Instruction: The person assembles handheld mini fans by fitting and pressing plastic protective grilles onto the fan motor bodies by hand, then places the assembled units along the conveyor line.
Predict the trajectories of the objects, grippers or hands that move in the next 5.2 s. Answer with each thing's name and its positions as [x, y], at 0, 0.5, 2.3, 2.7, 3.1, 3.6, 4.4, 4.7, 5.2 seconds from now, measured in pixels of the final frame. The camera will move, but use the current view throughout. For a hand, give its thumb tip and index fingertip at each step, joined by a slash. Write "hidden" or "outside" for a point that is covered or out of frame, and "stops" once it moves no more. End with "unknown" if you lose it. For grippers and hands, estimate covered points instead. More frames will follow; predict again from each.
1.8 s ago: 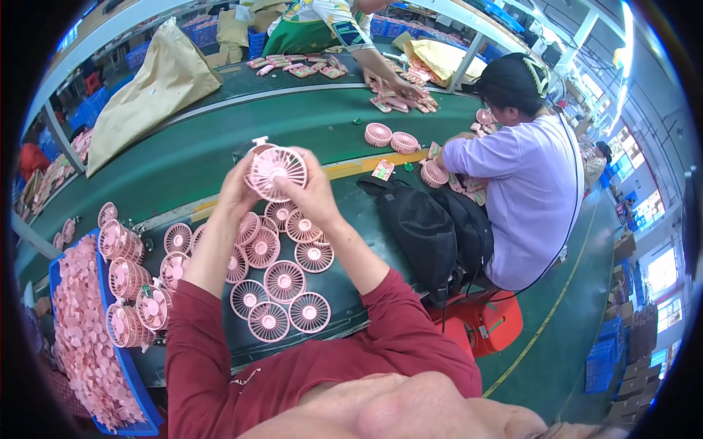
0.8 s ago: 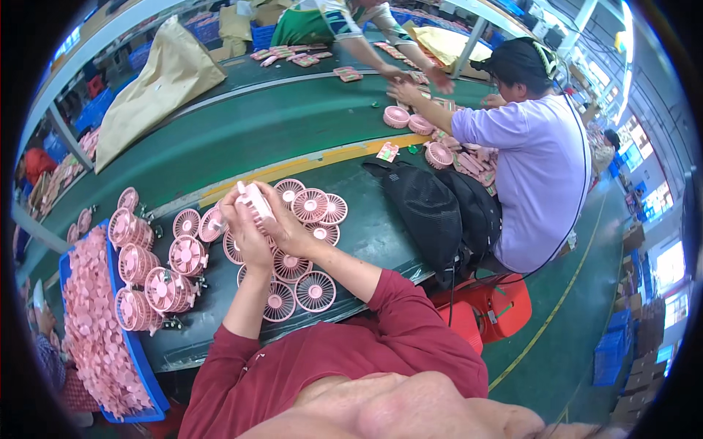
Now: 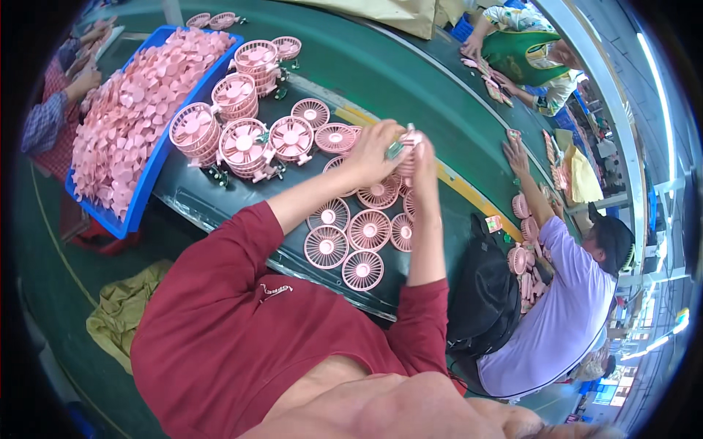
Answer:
pink fan motor body: [405, 154] [499, 187] stops
pink fan motor body: [291, 138] [291, 141] [356, 136] [430, 133] [462, 163] stops
pink fan motor body: [286, 47] [286, 47] [286, 47] [286, 47] [326, 70] [373, 69] [357, 167] [341, 166] [347, 148]
round pink fan grille: [414, 154] [501, 186] stops
round pink fan grille: [335, 137] [335, 137] [369, 136] [438, 133] [465, 161] stops
round pink fan grille: hidden hidden hidden [382, 147] [350, 139] [361, 148] [388, 158] [361, 161] [365, 148]
left hand: [403, 152]/[400, 127] [310, 130]/[312, 130] [376, 145]/[368, 116] [403, 120]/[403, 112] [355, 79]/[360, 74] [369, 69]/[363, 60] [374, 134]/[394, 143] [357, 136]/[374, 141] [355, 145]/[356, 133]
right hand: [418, 143]/[409, 135] [352, 156]/[355, 126] [395, 149]/[368, 134] [434, 124]/[444, 121] [351, 154]/[358, 125] [356, 161]/[362, 146] [396, 163]/[405, 137] [360, 173]/[380, 143] [374, 152]/[368, 134]

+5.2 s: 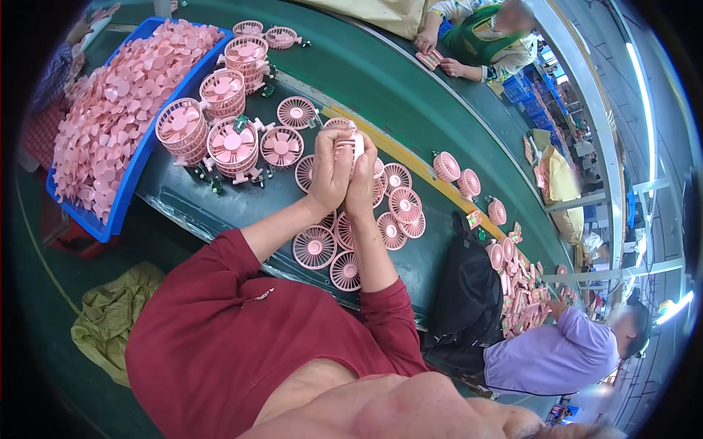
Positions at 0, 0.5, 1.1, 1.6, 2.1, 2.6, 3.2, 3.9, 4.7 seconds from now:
pink fan motor body: [346, 150] [411, 128] [427, 143] stops
pink fan motor body: [280, 37] [280, 37] [298, 44] [369, 78] [403, 160] [394, 158] [398, 125] [492, 189] [492, 189]
pink fan motor body: [248, 29] [248, 29] [248, 29] [248, 29] [248, 29] [248, 29] [248, 29] [306, 55] [382, 71]
round pink fan grille: [357, 149] [413, 127] [429, 142] stops
round pink fan grille: [338, 126] [338, 126] [336, 132] [373, 118] [408, 159] [404, 155] [405, 126] [494, 188] [494, 188]
round pink fan grille: [295, 112] [295, 112] [295, 112] [295, 112] [295, 112] [295, 112] [295, 112] [295, 112] [364, 116]
left hand: [346, 146]/[347, 134] [364, 79]/[357, 71] [306, 46]/[310, 34] [361, 69]/[356, 65] [397, 130]/[403, 138] [393, 155]/[393, 141] [400, 141]/[399, 123] [335, 55]/[336, 41] [358, 76]/[366, 65]
right hand: [364, 152]/[357, 134] [408, 125]/[428, 119] [330, 156]/[336, 131] [367, 127]/[370, 126] [407, 161]/[427, 141] [400, 158]/[383, 140] [405, 125]/[381, 115] [413, 129]/[428, 119] [358, 122]/[370, 122]

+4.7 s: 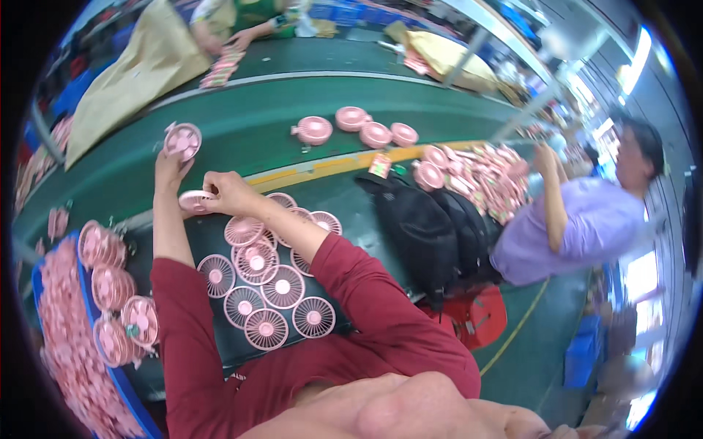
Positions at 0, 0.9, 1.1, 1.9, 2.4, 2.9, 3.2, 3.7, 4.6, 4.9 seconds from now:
pink fan motor body: [182, 142] [203, 241] [186, 251] [197, 257] [202, 261] [208, 201] [267, 150] stops
pink fan motor body: [172, 288] [172, 288] [172, 288] [172, 288] [172, 288] [172, 288] [172, 288] [185, 282] [185, 276] [171, 288]
round pink fan grille: [197, 201] [206, 235] [190, 242] [204, 249] [208, 251] [212, 196] [266, 147] stops
round pink fan grille: [244, 229] [244, 229] [244, 229] [244, 229] [244, 229] [244, 229] [244, 229] [202, 250] [187, 270] [175, 282]
left hand: [179, 156]/[178, 140] [180, 231]/[195, 216] [197, 258]/[181, 241] [178, 266]/[180, 246] [189, 280]/[177, 259] [185, 247]/[169, 230] [179, 266]/[171, 243] [174, 262]/[164, 242] [158, 263]/[172, 242] [173, 279]/[159, 256]
right hand: [204, 202]/[212, 191] [205, 273]/[203, 215] [199, 249]/[190, 228] [203, 291]/[188, 236] [203, 289]/[186, 244] [192, 205]/[196, 192] [233, 211]/[235, 180] [207, 261]/[196, 226] [190, 302]/[170, 248] [176, 267]/[162, 249]

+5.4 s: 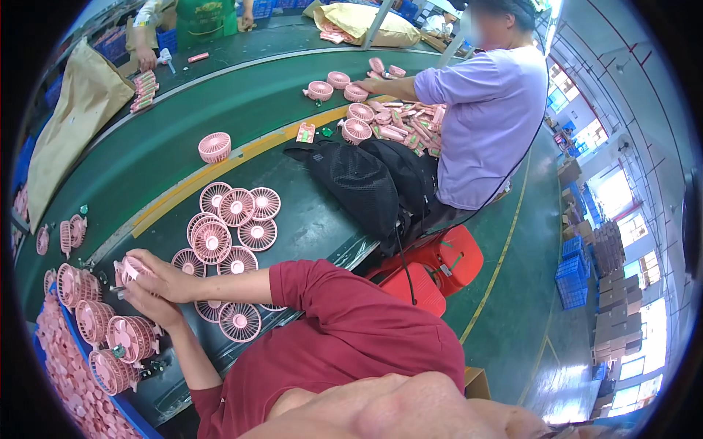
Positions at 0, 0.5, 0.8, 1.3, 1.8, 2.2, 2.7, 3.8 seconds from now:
pink fan motor body: [133, 273] [149, 200] [200, 131] stops
pink fan motor body: [66, 236] [66, 236] [66, 236] [66, 236] [66, 236] [84, 212] [87, 193] [165, 188]
round pink fan grille: [138, 268] [153, 195] [199, 128] stops
round pink fan grille: [211, 241] [211, 241] [211, 241] [211, 241] [211, 241] [211, 241] [221, 220] [201, 186]
round pink fan grille: hidden hidden hidden hidden hidden hidden [220, 222] [255, 282]
left hand: [128, 284]/[122, 269] [166, 249]/[148, 235] [209, 257]/[195, 232] [213, 241]/[198, 216] [184, 208]/[168, 194] [103, 179]/[79, 184] [83, 189]/[69, 194] [150, 184]/[170, 177]
right hand: [135, 284]/[128, 256] [148, 201]/[153, 181] [197, 197]/[194, 168] [213, 199]/[215, 193] [224, 198]/[229, 192] [226, 201]/[232, 194] [217, 228]/[208, 198] [198, 185]/[213, 176]

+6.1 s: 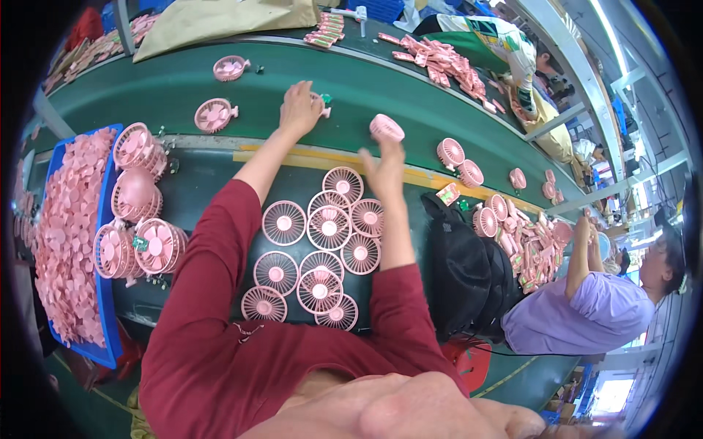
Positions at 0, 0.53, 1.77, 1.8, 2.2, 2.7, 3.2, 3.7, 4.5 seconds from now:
pink fan motor body: [386, 130] [415, 142] stops
pink fan motor body: [313, 106] [319, 122] [307, 168] [303, 166] [315, 146] [389, 133] stops
pink fan motor body: [230, 68] [230, 68] [230, 68] [230, 68] [230, 68] [283, 69] [284, 92] [286, 95] [301, 165]
round pink fan grille: [388, 125] [413, 140] stops
round pink fan grille: [343, 185] [360, 165] [317, 167] [314, 163] [325, 142] [392, 131] stops
round pink fan grille: [328, 227] [328, 227] [328, 227] [328, 227] [328, 227] [328, 227] [334, 217] [364, 160] [315, 161]
left hand: [320, 100]/[312, 83] [305, 107]/[298, 108] [308, 151]/[310, 142] [309, 152]/[309, 143] [319, 137]/[311, 129] [287, 82]/[285, 69] [290, 87]/[282, 82] [271, 86]/[264, 85] [301, 140]/[321, 138]
right hand: [362, 155]/[382, 136] [355, 162]/[365, 160] [304, 182]/[331, 142] [311, 176]/[331, 142] [344, 135]/[362, 117] [314, 202]/[320, 183] [332, 219]/[335, 191] [356, 161]/[367, 156] [313, 174]/[324, 141]

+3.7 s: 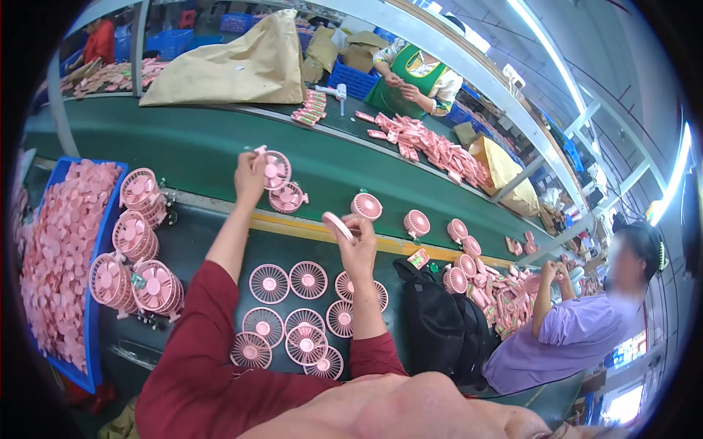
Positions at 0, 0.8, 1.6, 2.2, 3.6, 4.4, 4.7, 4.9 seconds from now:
pink fan motor body: [272, 169] [289, 230] [351, 198] stops
pink fan motor body: [287, 196] [287, 196] [312, 204] [287, 218] [289, 217] [283, 230] stops
pink fan motor body: [154, 285] [154, 285] [154, 285] [154, 285] [154, 285] [150, 283] [143, 263] [204, 276]
round pink fan grille: [338, 228] [299, 228] [352, 196] stops
round pink fan grille: [308, 280] [308, 280] [308, 280] [329, 228] [294, 211] [285, 226] stops
round pink fan grille: [269, 283] [269, 283] [269, 283] [269, 283] [269, 283] [268, 276] [264, 267] [276, 263]
left hand: [257, 158]/[251, 157] [284, 210]/[301, 209] [309, 194]/[303, 184] [284, 223]/[282, 206] [244, 253]/[244, 235] [163, 301]/[153, 290] [132, 288]/[137, 283] [200, 299]/[199, 295]
right hand: [331, 231]/[340, 226] [295, 240]/[304, 212] [329, 249]/[340, 225] [329, 232]/[336, 229] [300, 206]/[314, 183] [270, 267]/[273, 256] [273, 257]/[273, 249] [284, 254]/[283, 243]

